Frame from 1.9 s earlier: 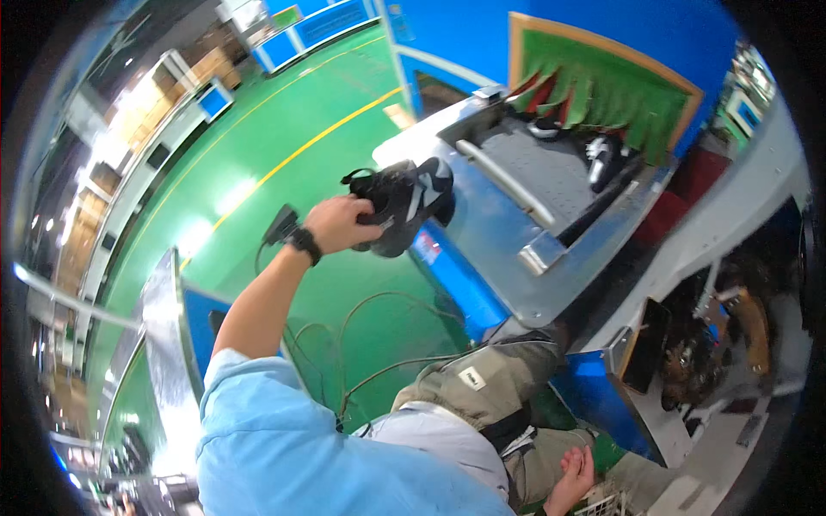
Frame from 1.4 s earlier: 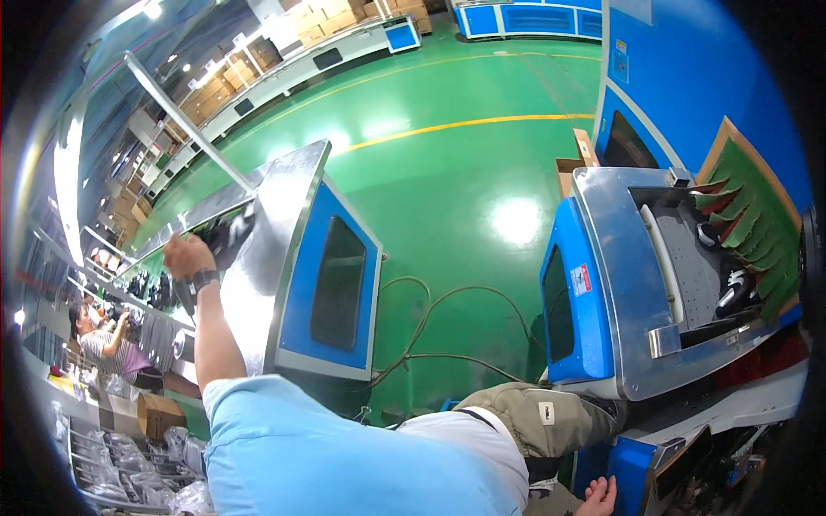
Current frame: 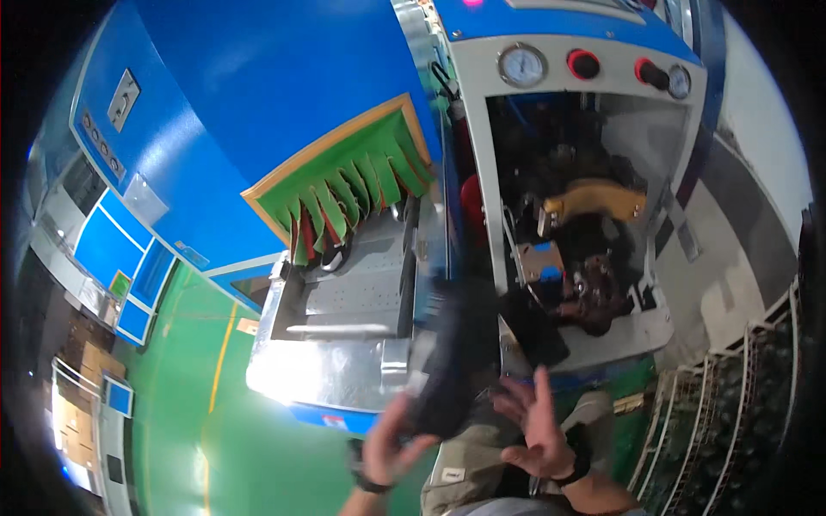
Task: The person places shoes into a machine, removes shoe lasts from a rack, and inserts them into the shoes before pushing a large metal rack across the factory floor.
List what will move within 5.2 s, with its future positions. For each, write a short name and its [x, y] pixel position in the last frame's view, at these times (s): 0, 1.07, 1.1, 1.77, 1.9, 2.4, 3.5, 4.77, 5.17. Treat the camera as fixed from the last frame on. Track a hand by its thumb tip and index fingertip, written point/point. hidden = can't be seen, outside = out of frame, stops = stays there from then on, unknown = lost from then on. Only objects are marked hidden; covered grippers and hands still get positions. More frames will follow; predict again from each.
black and white sneaker: [452, 357] [641, 373] [643, 352] [641, 251] [641, 255] [650, 266] [544, 450] [305, 326] [290, 321]
green shoe last: hidden [620, 336] [617, 327] [602, 273] [599, 263] [586, 229] [654, 426] hidden hidden
left hand: [433, 446]/[400, 398] [534, 407]/[542, 418] [545, 406]/[542, 416] [557, 442]/[554, 443] [555, 439]/[552, 440] [583, 443]/[576, 443] [539, 451]/[536, 441] [293, 360]/[288, 345] [296, 331]/[278, 318]
right hand: [509, 449]/[541, 369] [663, 375]/[662, 319] [666, 363]/[674, 296] [601, 217]/[610, 179] [605, 221]/[613, 179] [645, 265]/[658, 187] [641, 474]/[674, 434] outside [634, 452]/[636, 448]

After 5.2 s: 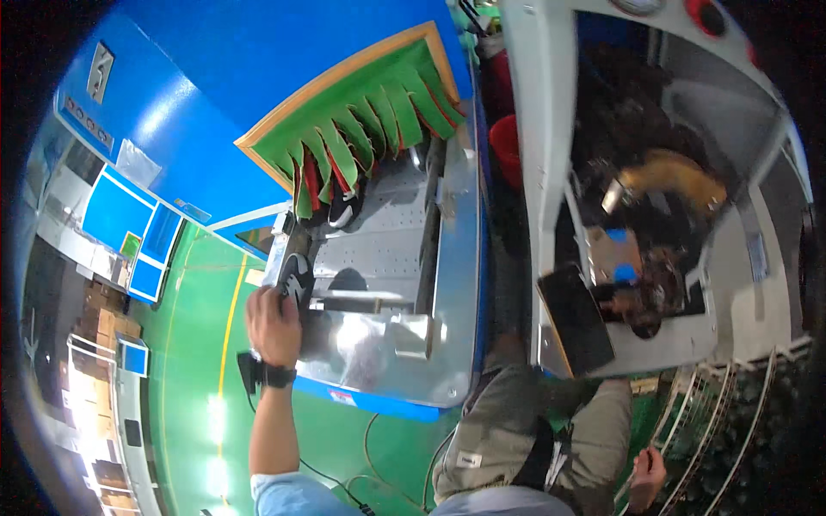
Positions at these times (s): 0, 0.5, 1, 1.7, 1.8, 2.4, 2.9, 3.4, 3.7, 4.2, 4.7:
black and white sneaker: [342, 206] hidden hidden [595, 478] [646, 462] [715, 281] [702, 267] [704, 430] [607, 465] [581, 456] [604, 469]
green shoe last: hidden hidden hidden [588, 441] [647, 407] hidden hidden [710, 272] [710, 272] [721, 395] hidden
left hand: [298, 298]/[277, 284] [347, 195]/[328, 185] [492, 283]/[473, 249] [553, 483]/[552, 480] [582, 515]/outside [650, 362]/[641, 376] [645, 376]/[649, 388] [621, 429]/[642, 414] [594, 447]/[601, 448] [567, 467]/[571, 448] [575, 511]/[590, 493]
right hand: [648, 452]/[650, 447] [622, 457]/[627, 445] [578, 445]/[598, 412] [618, 468]/[607, 445] [668, 449]/[669, 412] [707, 264]/[704, 188] [705, 237]/[716, 163] [675, 443]/[726, 419] [685, 470]/[698, 406] [713, 458]/[717, 410] unknown

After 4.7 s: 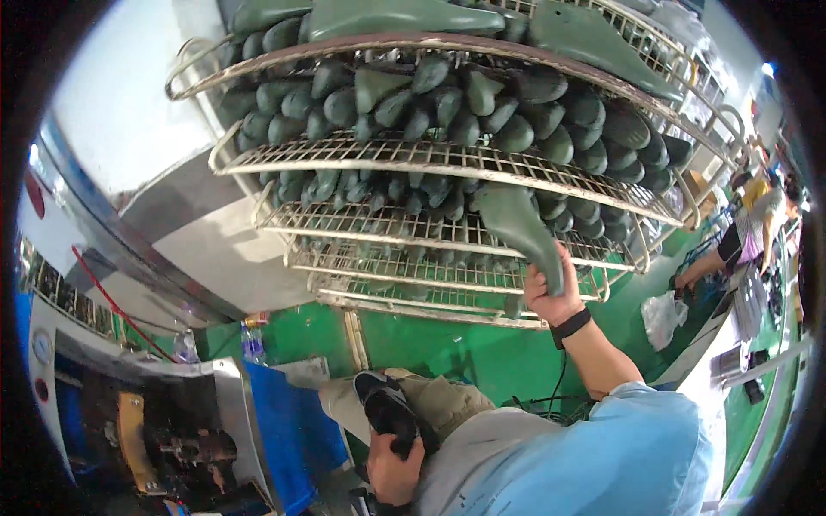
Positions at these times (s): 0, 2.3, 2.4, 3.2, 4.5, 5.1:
black and white sneaker: [387, 410] outside outside [714, 515] hidden hidden
left hand: [419, 443]/[396, 437] outside outside unknown
right hand: [553, 245]/[536, 253] [347, 291]/[355, 304] [336, 302]/[345, 316] [320, 492]/[325, 494] [371, 446]/[372, 439] outside/[312, 492]

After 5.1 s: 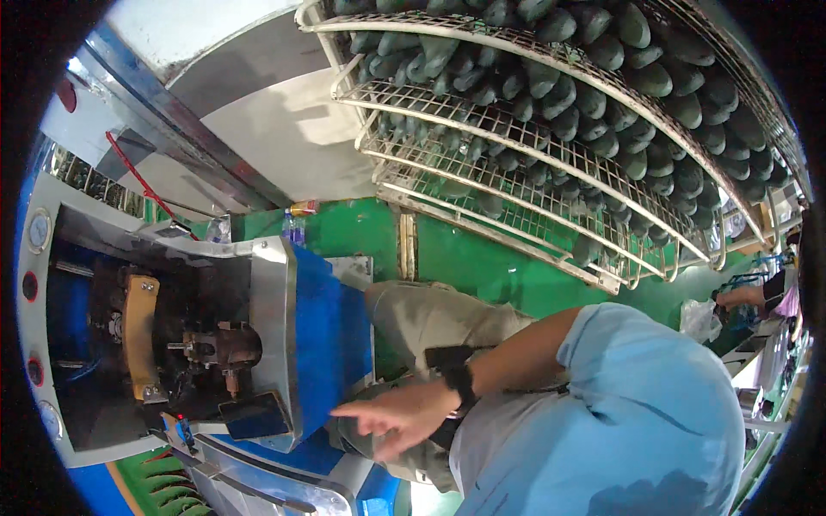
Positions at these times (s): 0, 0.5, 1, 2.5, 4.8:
black and white sneaker: hidden [376, 399] [398, 348] [123, 385] outside
green shoe last: hidden hidden [338, 348] hidden [323, 301]
left hand: outside [367, 435]/[358, 416] [396, 409]/[385, 402] [384, 406]/[386, 396] outside
right hand: [386, 457]/[341, 413] [386, 437]/[355, 344] [403, 314]/[382, 316] [186, 393]/[114, 366] [348, 307]/[332, 293]

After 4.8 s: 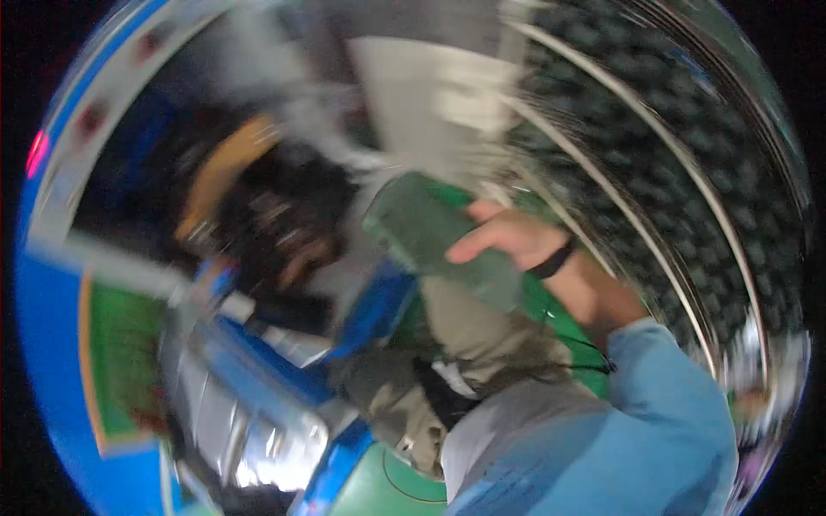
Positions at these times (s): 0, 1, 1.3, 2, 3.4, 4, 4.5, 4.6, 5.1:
black and white sneaker: [258, 501] hidden hidden hidden [245, 515] stops
black and white sneaker: hidden hidden hidden hidden [472, 339] [427, 301] [299, 202] [272, 190] [255, 178]
green shoe last: [439, 239] [698, 340] hidden hidden hidden hidden hidden hidden hidden
green shoe last: hidden hidden hidden hidden [410, 359] [365, 356] [218, 255] [202, 242] [197, 228]
left hand: [263, 515]/[255, 511] [514, 358]/[513, 360] [486, 368]/[485, 365] [182, 431]/[178, 442] [456, 385]/[437, 366] [462, 378]/[392, 325] [378, 335]/[390, 355] [351, 313]/[368, 330] [297, 295]/[309, 292]
right hand: [465, 255]/[446, 237] [709, 359]/[706, 347] [690, 345]/[689, 334] [526, 255]/[524, 247] [474, 320]/[450, 338] [444, 292]/[395, 261] [298, 209]/[265, 113] [263, 186]/[238, 107] [221, 177]/[198, 137]

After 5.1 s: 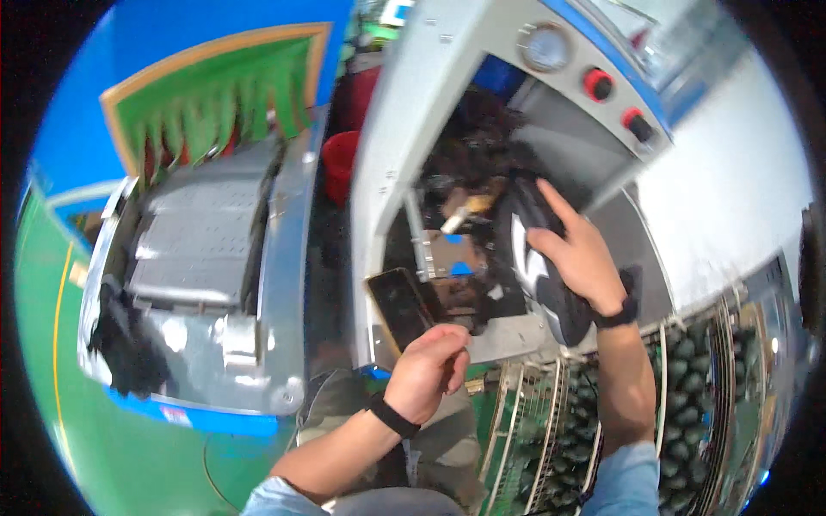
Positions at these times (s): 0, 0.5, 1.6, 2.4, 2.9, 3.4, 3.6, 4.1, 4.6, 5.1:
black and white sneaker: [114, 333] [114, 333] [114, 333] [114, 333] [114, 333] [114, 333] [106, 327] [108, 428] hidden hidden
black and white sneaker: [542, 262] [560, 278] [435, 461] [458, 449] [456, 448] [222, 375] [132, 335] [128, 431] hidden hidden
green shoe last: [522, 246] [514, 226] [544, 405] outside outside hidden hidden hidden hidden hidden
left hand: [463, 337]/[469, 344] [494, 415]/[494, 425] [412, 475]/[404, 462] [440, 477]/[430, 460] [431, 472]/[424, 458] [170, 442]/[161, 410] [123, 370]/[110, 361] [138, 483]/[123, 476] unknown
right hand: [539, 235]/[547, 186] [568, 272]/[604, 220] [568, 443]/[549, 419] outside/[555, 513] outside/[557, 515] [543, 489]/[538, 484] [535, 431]/[531, 430] [448, 398]/[442, 393] [405, 402]/[402, 405] [469, 415]/[465, 410]

